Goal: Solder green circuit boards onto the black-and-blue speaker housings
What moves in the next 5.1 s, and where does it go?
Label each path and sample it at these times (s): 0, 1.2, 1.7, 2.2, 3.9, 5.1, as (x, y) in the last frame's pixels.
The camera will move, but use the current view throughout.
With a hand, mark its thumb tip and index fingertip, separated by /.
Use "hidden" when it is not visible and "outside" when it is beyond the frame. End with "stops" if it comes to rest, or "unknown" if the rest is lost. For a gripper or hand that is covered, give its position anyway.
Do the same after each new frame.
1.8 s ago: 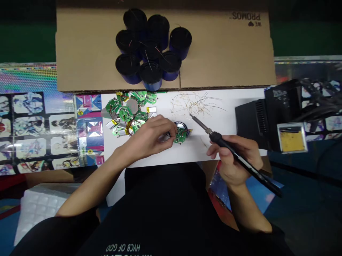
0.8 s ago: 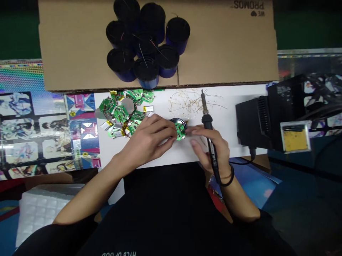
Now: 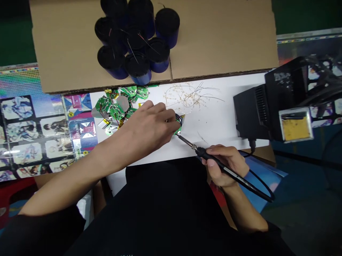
black soldering iron: (215, 161) (224, 164) (218, 164) (219, 162) (220, 124) (203, 125)
black-and-blue speaker housing: (176, 121) (177, 122) (180, 120) (181, 119) hidden outside
green circuit board with battery: (177, 128) (178, 129) (183, 125) (184, 124) hidden outside
black-and-blue speaker housing: (138, 68) (138, 68) (138, 68) (138, 68) (138, 68) (173, 131)
right hand: (204, 159)/(208, 152) (217, 161)/(218, 156) (212, 162)/(213, 157) (213, 159)/(216, 152) (206, 119)/(199, 112) (170, 140)/(181, 128)

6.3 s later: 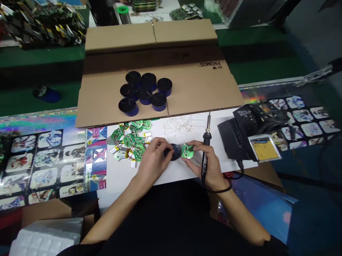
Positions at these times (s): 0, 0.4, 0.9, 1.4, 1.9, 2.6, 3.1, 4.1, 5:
black soldering iron: (206, 151) (208, 150) (209, 150) (185, 147) (192, 138) (194, 142) (216, 147) (203, 158) (190, 148)
black-and-blue speaker housing: (174, 151) (173, 152) (177, 145) (170, 143) stops
green circuit board with battery: (188, 151) (190, 149) (190, 150) (173, 145) stops
left hand: (170, 149)/(171, 148) (177, 158)/(166, 143) (175, 143)/(175, 143) (169, 146)/(168, 146) (172, 147)/(170, 148) stops
right hand: (184, 159)/(193, 149) (187, 158)/(196, 148) (187, 159)/(196, 149) (171, 154)/(172, 145) (172, 145)/(180, 138) (177, 149)/(183, 143) (207, 145)/(209, 141) (196, 159)/(193, 155) (175, 155)/(176, 145)

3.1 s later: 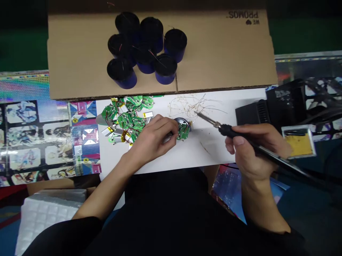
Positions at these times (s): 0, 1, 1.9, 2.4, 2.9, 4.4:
black soldering iron: (245, 139) (223, 151) (205, 136) (208, 133) (230, 167) (221, 176)
right hand: (232, 136)/(233, 129) (211, 151)/(210, 146) (182, 143)/(186, 132) (186, 140)/(189, 128) (221, 165)/(225, 153) (210, 171)/(210, 164)

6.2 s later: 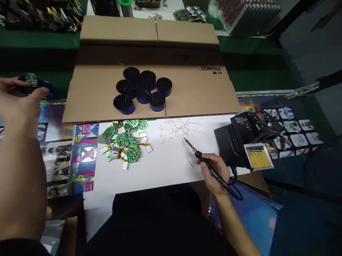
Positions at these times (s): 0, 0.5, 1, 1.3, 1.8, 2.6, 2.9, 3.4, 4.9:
black soldering iron: (206, 163) (162, 154) (193, 151) (223, 150) (202, 153) (206, 153) (179, 154) (181, 157) (187, 152)
black-and-blue speaker housing: (124, 105) (124, 105) (136, 129) (161, 153) (161, 149) (168, 151) (164, 152) stops
green circuit board with battery: hidden hidden (165, 153) (178, 150) (177, 152) (187, 150) (167, 155) stops
right hand: (200, 161)/(202, 155) (152, 157)/(153, 154) (177, 153)/(180, 151) (194, 152)/(209, 152) (175, 162)/(189, 155) (183, 159)/(194, 152) (169, 162)/(166, 155) (168, 163)/(166, 158) (170, 156)/(173, 154)

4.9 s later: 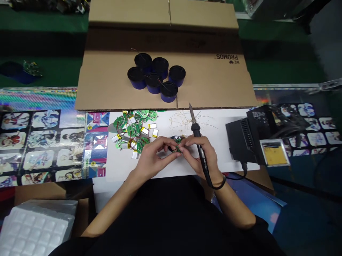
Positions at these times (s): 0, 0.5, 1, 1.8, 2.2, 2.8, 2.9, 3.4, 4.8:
black soldering iron: (200, 144) (197, 147) (224, 152) (215, 164) (215, 164) (216, 155) (206, 155) (197, 149) (207, 184)
left hand: (180, 152)/(176, 147) (176, 148)/(176, 150) (173, 148)/(175, 150) (172, 148)/(174, 150) (172, 148)/(173, 151) (173, 148)/(174, 151) stops
right hand: (181, 148)/(186, 145) (180, 150)/(183, 148) (218, 150)/(217, 139) (204, 162)/(203, 158) (203, 162)/(203, 158) (212, 158)/(207, 142) (194, 157)/(192, 145) (182, 153)/(182, 142) (196, 178)/(198, 173)

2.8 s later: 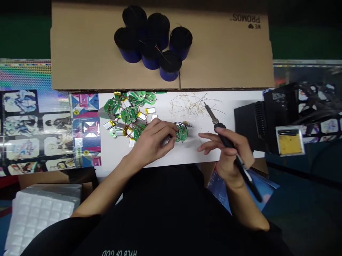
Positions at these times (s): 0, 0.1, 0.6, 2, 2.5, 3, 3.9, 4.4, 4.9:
black soldering iron: (228, 144) (214, 145) (203, 137) (213, 175) (216, 177) (238, 158) (218, 143) (196, 146) (165, 135)
black-and-blue speaker housing: (180, 131) (180, 130) (180, 129) (182, 128) (182, 128) (183, 128) (70, 65) (1, 25) outside
green circuit board with battery: (182, 133) (182, 133) (182, 132) (185, 132) (185, 132) (186, 132) (71, 58) (5, 16) outside
right hand: (222, 148)/(217, 130) (199, 146)/(197, 133) (184, 141)/(185, 129) (200, 168)/(203, 164) (204, 171)/(207, 167) (229, 151)/(234, 148) (209, 139)/(213, 134) (183, 143)/(181, 138) (155, 134)/(155, 132)

